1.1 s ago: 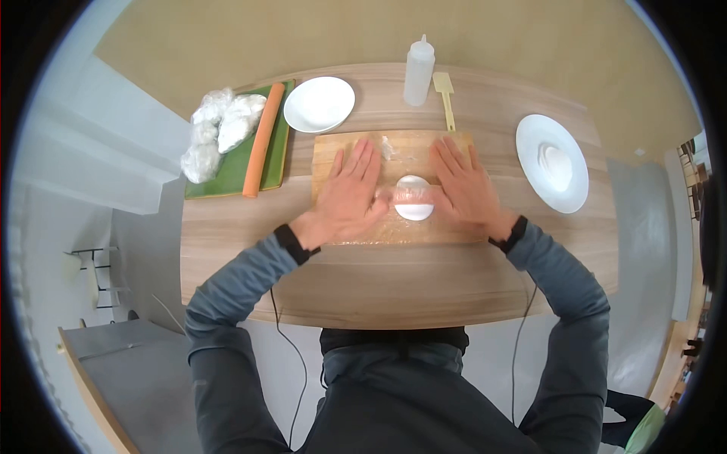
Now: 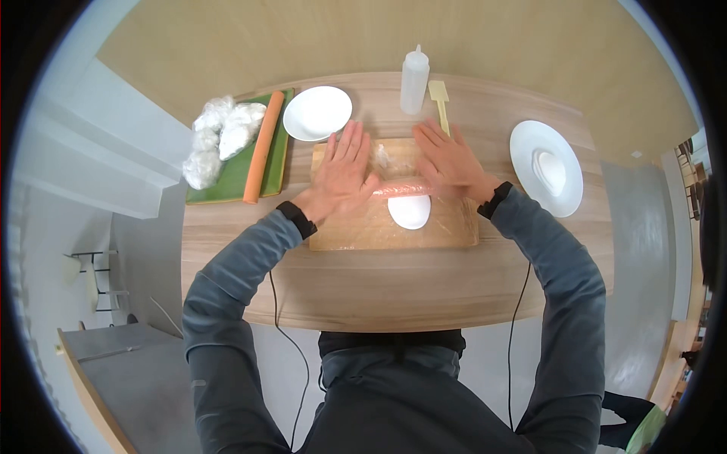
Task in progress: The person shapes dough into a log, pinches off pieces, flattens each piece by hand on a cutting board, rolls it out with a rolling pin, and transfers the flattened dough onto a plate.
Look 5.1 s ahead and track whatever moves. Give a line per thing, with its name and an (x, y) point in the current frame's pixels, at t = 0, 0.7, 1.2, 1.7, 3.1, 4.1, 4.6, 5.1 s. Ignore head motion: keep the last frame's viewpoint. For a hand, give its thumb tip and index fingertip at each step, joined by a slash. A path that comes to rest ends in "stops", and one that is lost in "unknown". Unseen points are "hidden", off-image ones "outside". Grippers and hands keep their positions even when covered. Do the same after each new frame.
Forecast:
plastic-wrapped rolling pin: (402, 188) (401, 210) (402, 197) (399, 180) (405, 217) (404, 226) (400, 181) (404, 226)
left hand: (373, 173)/(365, 133) (373, 218)/(371, 171) (378, 194)/(368, 149) (368, 153)/(366, 119) (379, 237)/(377, 185) (372, 258)/(370, 202) (375, 167)/(359, 122) (377, 264)/(375, 202)
right hand: (425, 161)/(424, 128) (433, 210)/(435, 170) (430, 185)/(434, 147) (427, 153)/(424, 130) (442, 243)/(445, 194) (439, 266)/(444, 212) (424, 166)/(436, 130) (439, 268)/(446, 213)

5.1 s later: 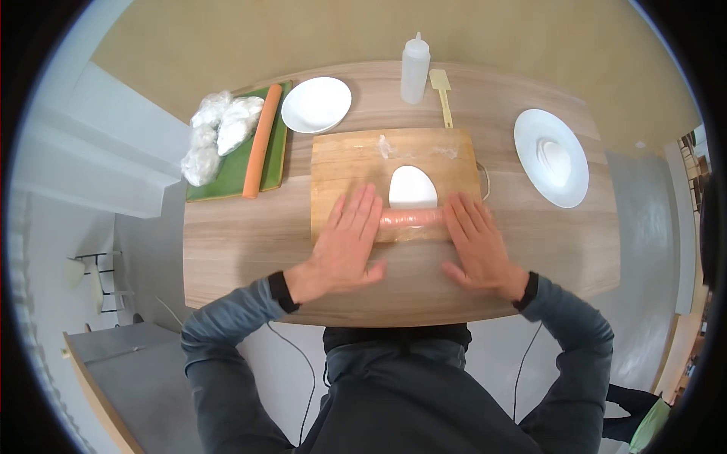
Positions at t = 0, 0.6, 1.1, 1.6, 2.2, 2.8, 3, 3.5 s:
plastic-wrapped rolling pin: (408, 218) (403, 168) (407, 216) (427, 197) (504, 177) stops
flat white dough piece: (412, 194) (412, 194) (412, 194) (412, 194) (412, 194) (412, 194) (411, 201) (560, 139)
left hand: (381, 258)/(378, 194) (378, 151)/(360, 106) (380, 257)/(382, 193) (335, 167)/(335, 151) (341, 177)/(339, 158) (341, 177)/(338, 164) stops
right hand: (445, 261)/(451, 204) (428, 146)/(440, 111) (446, 249)/(447, 205) (473, 229)/(469, 194) (505, 208)/(518, 183) (423, 195)/(390, 175) (427, 197)/(399, 175) (565, 139)/(565, 125)

